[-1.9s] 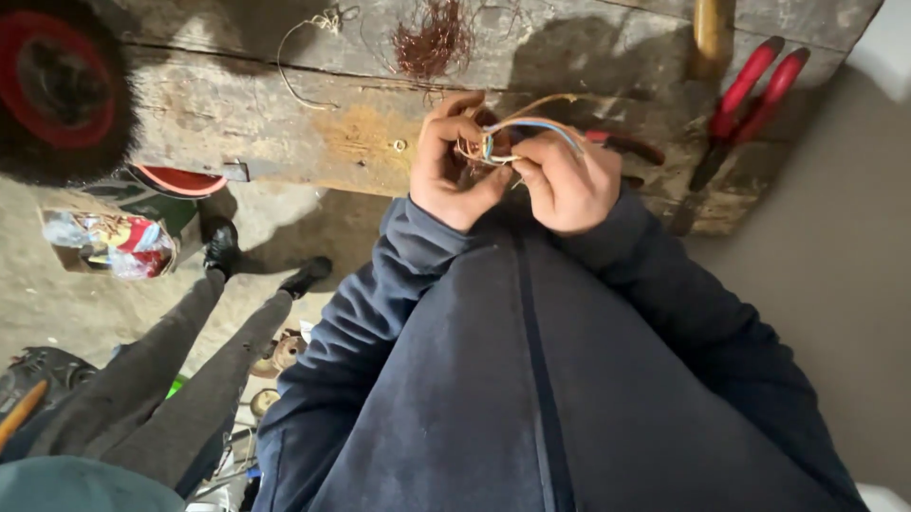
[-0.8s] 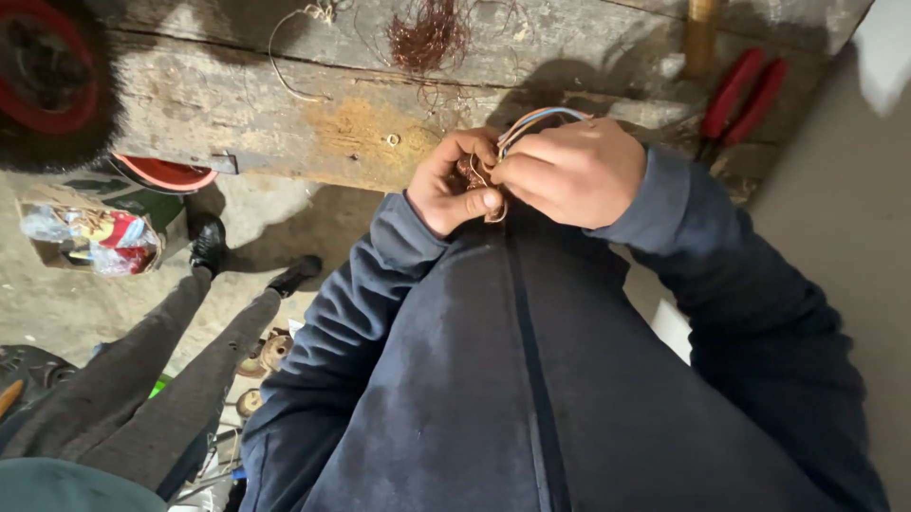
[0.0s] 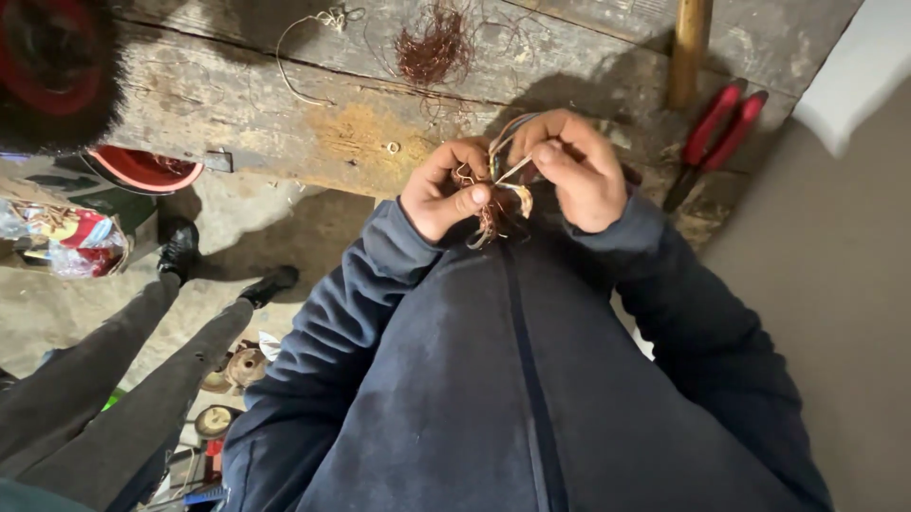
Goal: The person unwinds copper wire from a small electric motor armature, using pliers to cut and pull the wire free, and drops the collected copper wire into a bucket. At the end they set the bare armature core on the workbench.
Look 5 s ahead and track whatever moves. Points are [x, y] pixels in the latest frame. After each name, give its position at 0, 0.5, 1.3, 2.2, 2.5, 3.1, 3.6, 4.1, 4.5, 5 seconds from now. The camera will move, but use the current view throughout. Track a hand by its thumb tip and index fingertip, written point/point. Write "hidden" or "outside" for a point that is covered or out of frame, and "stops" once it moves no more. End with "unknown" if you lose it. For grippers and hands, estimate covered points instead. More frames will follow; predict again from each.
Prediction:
copper wire coil: [487, 196] [482, 185] [460, 123] [478, 129] [482, 135] [482, 132] [487, 131] [484, 121] [498, 135] [507, 127]
colored lead wires with sleeve: [503, 156] [504, 142] [471, 79] [472, 92] [477, 91] [513, 83] [501, 82] [473, 109] [496, 146] [500, 121]
left hand: [485, 194]/[481, 176] [485, 182]/[476, 168] [451, 127]/[437, 110] [446, 138]/[443, 120] [466, 141]/[460, 121] [478, 143]/[468, 107] [475, 141]/[467, 102] [449, 126]/[447, 74] [471, 139]/[482, 75] [477, 160]/[489, 129]
right hand: [535, 157]/[532, 155] [511, 196]/[521, 183] [583, 188]/[596, 208] [547, 142]/[547, 128] [511, 147]/[521, 134] [540, 123]/[552, 114] [576, 90]/[580, 57] [494, 168]/[501, 132] [506, 131]/[507, 72] [529, 104]/[519, 82]

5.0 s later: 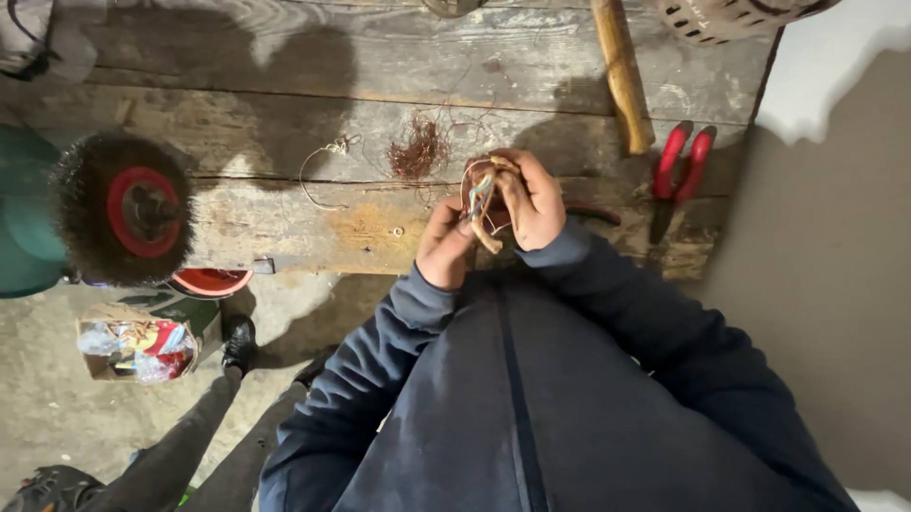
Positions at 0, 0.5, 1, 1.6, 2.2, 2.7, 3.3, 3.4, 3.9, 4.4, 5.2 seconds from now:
copper wire coil: [488, 196] [484, 204] [483, 208] [487, 216] [546, 201] [710, 178] [784, 177] [785, 174] [750, 175] [734, 165] [633, 190]
tangled clump of copper wire: [417, 151] [417, 151] [417, 151] [417, 151] [417, 151] [417, 151] [448, 137] [451, 135] [472, 125] [466, 128] [182, 357]
colored lead wires with sleeve: [481, 192] [487, 193] [494, 191] [484, 194] [599, 185] [786, 186] [844, 192] [843, 189] [802, 187] [787, 175] [705, 157]
small tuft of copper wire: hidden hidden hidden hidden [415, 219] [328, 185] hidden hidden hidden hidden hidden
left hand: [466, 227]/[474, 199] [483, 239]/[484, 201] [478, 226]/[490, 207] [469, 233]/[471, 201] [419, 208]/[424, 179] [325, 167]/[318, 141] [456, 162]/[437, 104] [463, 166]/[437, 99] [464, 165]/[464, 108] [456, 134]/[456, 114] [214, 334]/[199, 331]
right hand: [503, 175]/[492, 158] [505, 181]/[492, 169] [511, 184]/[493, 183] [496, 202]/[490, 177] [558, 183]/[546, 167] [767, 189]/[706, 164] [834, 172]/[776, 174] [830, 165]/[775, 160] [782, 148]/[743, 159] [760, 129]/[734, 156] [671, 165]/[626, 173]

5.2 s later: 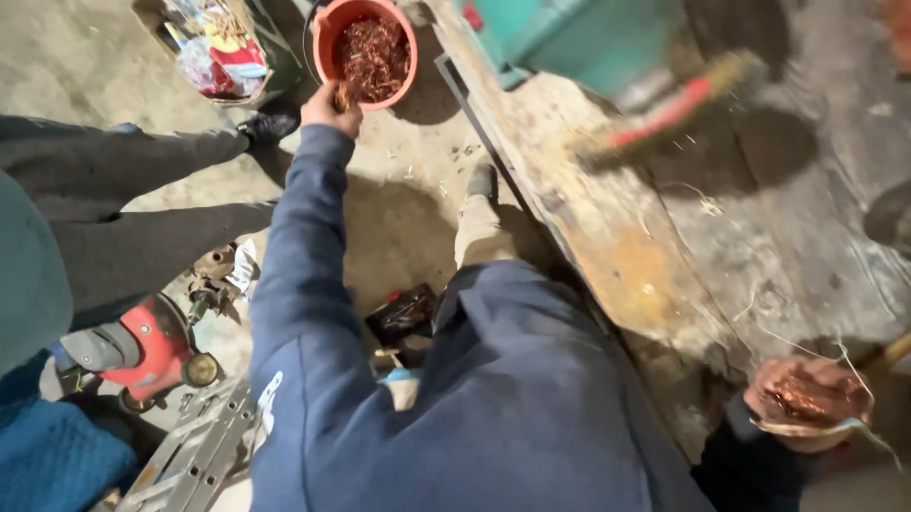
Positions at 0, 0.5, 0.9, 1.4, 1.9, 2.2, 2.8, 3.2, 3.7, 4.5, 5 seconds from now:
copper wire coil: [804, 398] [789, 502] [737, 347] [715, 343] [759, 361] [806, 405] [807, 412] [790, 427] [772, 422] [782, 411] [756, 348]
tangled clump of copper wire: [340, 97] [359, 81] hidden hidden hidden hidden hidden hidden hidden hidden hidden
colored lead wires with sleeve: [847, 425] outside [729, 347] [772, 336] [813, 351] [906, 261] outside stops
left hand: [359, 106]/[349, 88] [368, 91]/[365, 77] [508, 259]/[524, 245] [733, 334]/[762, 295] [749, 306]/[755, 301] [817, 212]/[820, 204] [841, 414]/[900, 402] [773, 420]/[769, 413] [745, 409]/[725, 393] [764, 399]/[809, 381] [739, 350]/[758, 330]
right hand: [856, 417]/[819, 386] [828, 480]/[804, 457] [712, 336]/[715, 319] [725, 340]/[720, 316] [782, 357]/[778, 347] [840, 409]/[825, 387] [787, 390]/[779, 369] [773, 429]/[782, 407] [766, 432]/[777, 408] [772, 426]/[800, 394] [744, 378]/[734, 362]

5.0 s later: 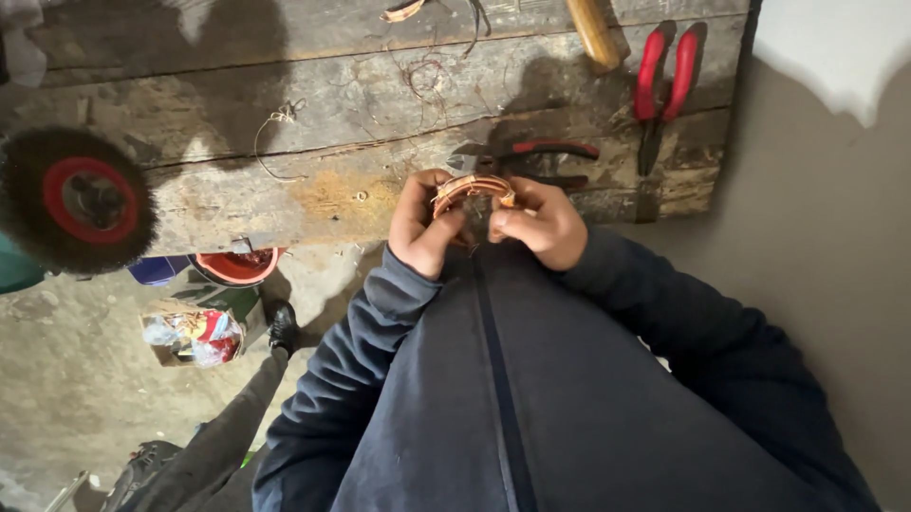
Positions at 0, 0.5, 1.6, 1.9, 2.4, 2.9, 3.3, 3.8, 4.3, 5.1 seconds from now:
copper wire coil: [474, 191] [469, 217] [481, 210] [477, 235] [467, 273] [559, 209] [633, 145] [595, 85] [531, 175] [751, 152]
bundle of copper strands: hidden hidden hidden hidden [417, 299] [355, 282] [233, 308] [278, 307] [260, 291] [270, 274]
left hand: [459, 214]/[452, 184] [430, 250]/[446, 215] [457, 212]/[437, 213] [442, 237]/[415, 255] [424, 295]/[384, 320] [327, 300]/[326, 302] [260, 308]/[262, 303] [282, 308]/[303, 308] [254, 294]/[275, 290] [274, 280]/[266, 285]
right hand: [497, 218]/[489, 211] [507, 232]/[510, 234] [488, 208]/[499, 195] [478, 240]/[498, 229] [472, 283]/[493, 253] [586, 189]/[565, 155] [695, 103]/[649, 94] [610, 50]/[603, 77] [516, 130]/[525, 146] [757, 10]/[755, 40]

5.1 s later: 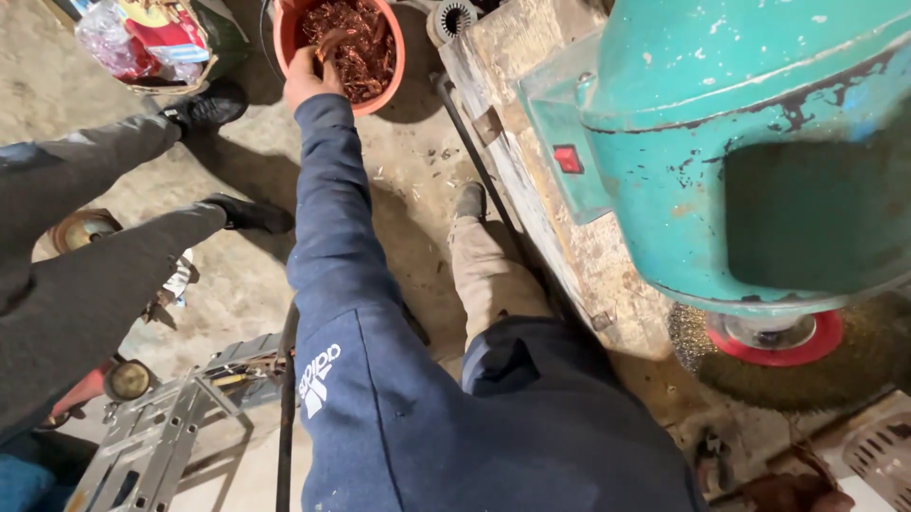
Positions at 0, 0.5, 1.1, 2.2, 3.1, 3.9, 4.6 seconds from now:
copper wire coil: [790, 491] [749, 457] [846, 506] outside outside outside outside
left hand: [330, 56]/[310, 43] [470, 227]/[474, 217] outside/[853, 489] outside outside outside outside
right hand: [891, 475]/[856, 466] [818, 457]/[794, 455] outside/[836, 469] outside outside outside outside

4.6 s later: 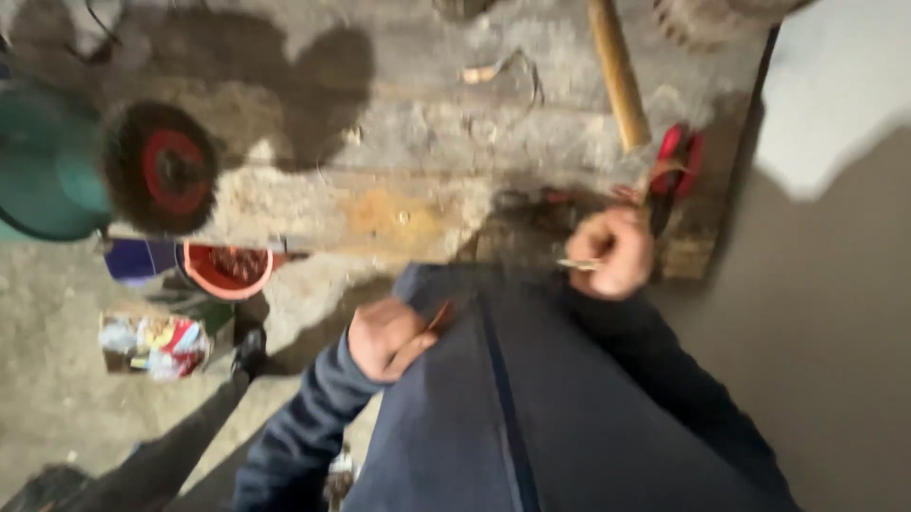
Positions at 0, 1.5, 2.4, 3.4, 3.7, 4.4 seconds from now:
copper wire coil: [609, 235] [592, 216] [484, 239] [516, 236] [511, 248] [526, 251]
left hand: [433, 346]/[414, 346] [390, 257]/[401, 248] [475, 243]/[495, 215] [479, 268]/[484, 274] [462, 267]/[470, 272] [523, 272]/[532, 236]
right hand: [636, 205]/[617, 230] [600, 196]/[590, 223] [500, 260]/[499, 243] [526, 265]/[538, 254] [526, 274]/[538, 261] [514, 278]/[513, 261]

